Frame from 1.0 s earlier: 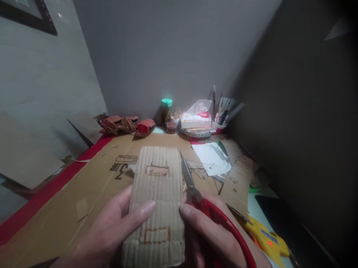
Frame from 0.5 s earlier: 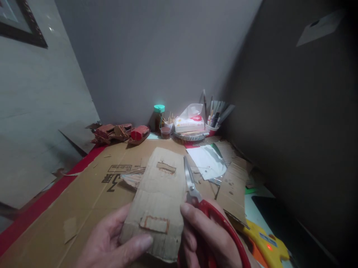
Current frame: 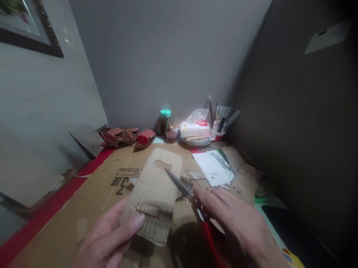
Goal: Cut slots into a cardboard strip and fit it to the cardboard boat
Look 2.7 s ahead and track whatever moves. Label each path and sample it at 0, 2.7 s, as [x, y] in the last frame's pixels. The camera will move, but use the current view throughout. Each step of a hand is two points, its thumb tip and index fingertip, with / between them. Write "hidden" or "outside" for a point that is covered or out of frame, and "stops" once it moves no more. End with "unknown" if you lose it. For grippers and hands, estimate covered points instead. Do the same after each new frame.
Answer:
red-handled scissors: [199, 207] [184, 221]
right hand: [203, 215]/[189, 196] [193, 221]/[181, 197]

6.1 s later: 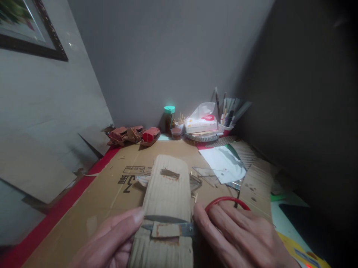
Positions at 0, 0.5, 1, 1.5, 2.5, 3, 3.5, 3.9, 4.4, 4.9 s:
slotted cardboard strip: hidden [167, 209] [160, 193] [134, 173] [167, 214] [176, 238] [173, 217] [161, 207] [166, 221] [166, 216]
red-handled scissors: [194, 229] [194, 227] [209, 218] [200, 229] hidden hidden [196, 262] stops
right hand: [215, 222]/[194, 206] [213, 226]/[194, 205] [220, 218]/[203, 197] [219, 239]/[209, 241] [210, 206]/[196, 184] [203, 231]/[191, 222] [205, 204]/[182, 194] [208, 197]/[193, 186] [179, 238]/[176, 239] [185, 222]/[193, 216]

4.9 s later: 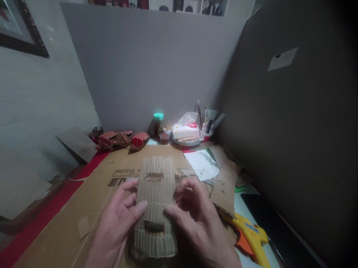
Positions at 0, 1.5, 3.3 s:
slotted cardboard strip: [155, 204] [164, 193] [153, 193]
left hand: [148, 198]/[139, 176] [151, 208]/[153, 191] unknown
right hand: [169, 206]/[175, 201] [172, 209]/[168, 193] [163, 192]/[161, 176]

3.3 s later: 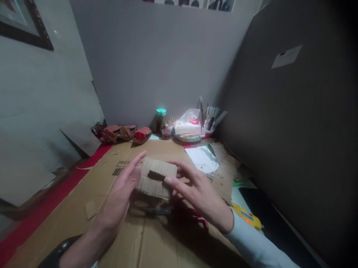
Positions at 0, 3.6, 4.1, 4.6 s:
slotted cardboard strip: [157, 179] [103, 216] [110, 229] [132, 235]

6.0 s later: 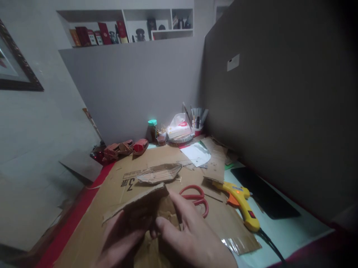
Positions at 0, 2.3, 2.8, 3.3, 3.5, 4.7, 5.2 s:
slotted cardboard strip: [148, 220] [167, 206] [160, 196] [150, 198] [148, 197] hidden hidden
small wooden stick cross: [180, 179] [180, 179] [180, 179] hidden hidden [159, 196] [161, 197]
right hand: [156, 220]/[151, 207] [160, 208]/[155, 204] [176, 192]/[172, 187] [181, 179]/[180, 185] [179, 181]/[180, 185] [170, 188]/[165, 199] [168, 190]/[164, 198]

